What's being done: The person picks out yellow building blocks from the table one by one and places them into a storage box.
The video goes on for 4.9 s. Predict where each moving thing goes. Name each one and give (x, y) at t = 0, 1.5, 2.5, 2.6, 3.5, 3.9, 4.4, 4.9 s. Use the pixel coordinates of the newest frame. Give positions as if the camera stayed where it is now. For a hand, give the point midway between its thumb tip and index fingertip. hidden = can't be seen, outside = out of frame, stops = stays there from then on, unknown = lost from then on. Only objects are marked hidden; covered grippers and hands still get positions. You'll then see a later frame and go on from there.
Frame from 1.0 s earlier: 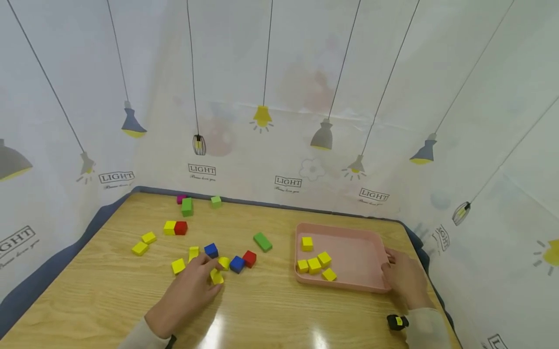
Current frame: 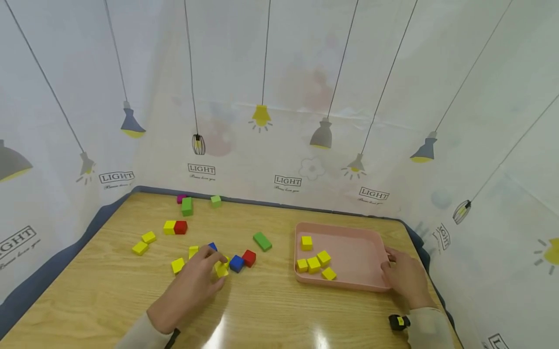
yellow rectangular block: (221, 269) (301, 254) (345, 262) (346, 262) (347, 268) stops
left hand: (230, 268) (305, 252) (345, 258) (347, 258) (347, 262) (346, 262) (335, 258) (310, 256)

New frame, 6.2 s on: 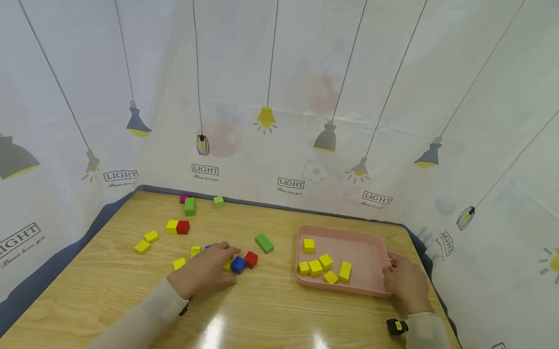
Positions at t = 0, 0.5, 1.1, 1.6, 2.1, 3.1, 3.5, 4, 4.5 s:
yellow cylinder block: (228, 266) (226, 265) (227, 260) (233, 252) (251, 249) (300, 251) (310, 253) stops
left hand: (241, 262) (233, 263) (233, 259) (239, 252) (257, 248) (304, 251) (312, 252) stops

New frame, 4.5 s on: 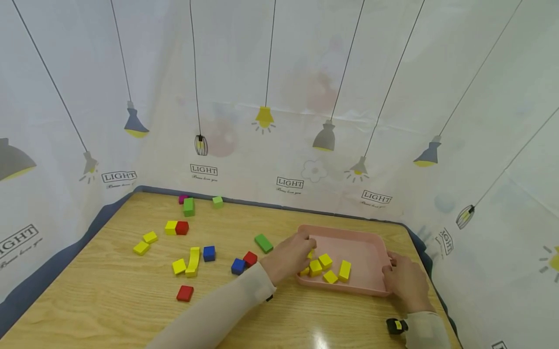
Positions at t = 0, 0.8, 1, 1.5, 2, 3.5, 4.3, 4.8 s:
yellow cube block: (170, 228) (170, 228) (170, 228) (170, 228) (170, 228) (172, 231) (192, 227) (230, 229)
left hand: (312, 252) (294, 243) (277, 237) (223, 228) (194, 227) (183, 232) (203, 228) (237, 230)

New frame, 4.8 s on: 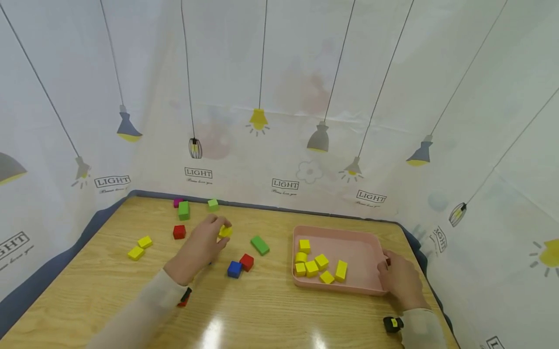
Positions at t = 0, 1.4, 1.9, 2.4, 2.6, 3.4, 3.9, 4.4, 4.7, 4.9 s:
yellow cube block: (225, 232) (307, 243) (330, 246) (331, 248) (330, 248) (323, 247) stops
left hand: (232, 232) (309, 242) (328, 243) (331, 241) (331, 241) (309, 236) (266, 231) (210, 228) (174, 232) (159, 235)

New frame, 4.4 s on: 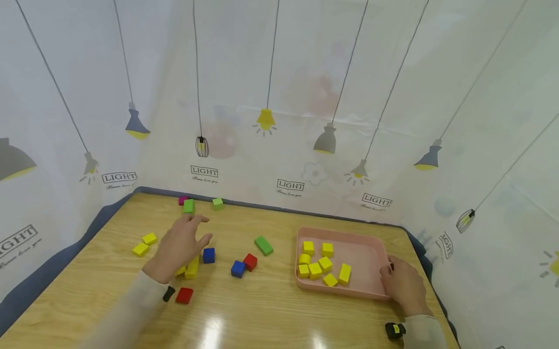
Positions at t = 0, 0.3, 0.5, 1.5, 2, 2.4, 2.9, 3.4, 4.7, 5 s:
flat yellow square block: (141, 249) (142, 249) (143, 248) (148, 247) (153, 245) (172, 241) (200, 243) (248, 250) (348, 276) hidden
left hand: (215, 227) (179, 230) (164, 233) (159, 244) (163, 242) (184, 239) (213, 241) (257, 249) (346, 271) (361, 272)

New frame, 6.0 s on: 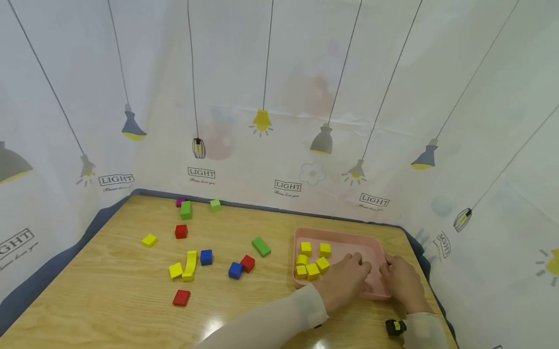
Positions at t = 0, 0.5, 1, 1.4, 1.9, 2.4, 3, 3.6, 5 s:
flat yellow square block: (149, 240) (149, 240) (149, 240) (149, 240) (149, 240) (154, 241) (159, 241) (163, 244) (231, 237)
left hand: (365, 274) (344, 264) (311, 254) (285, 245) (240, 234) (192, 226) (170, 238) (173, 243) (238, 236)

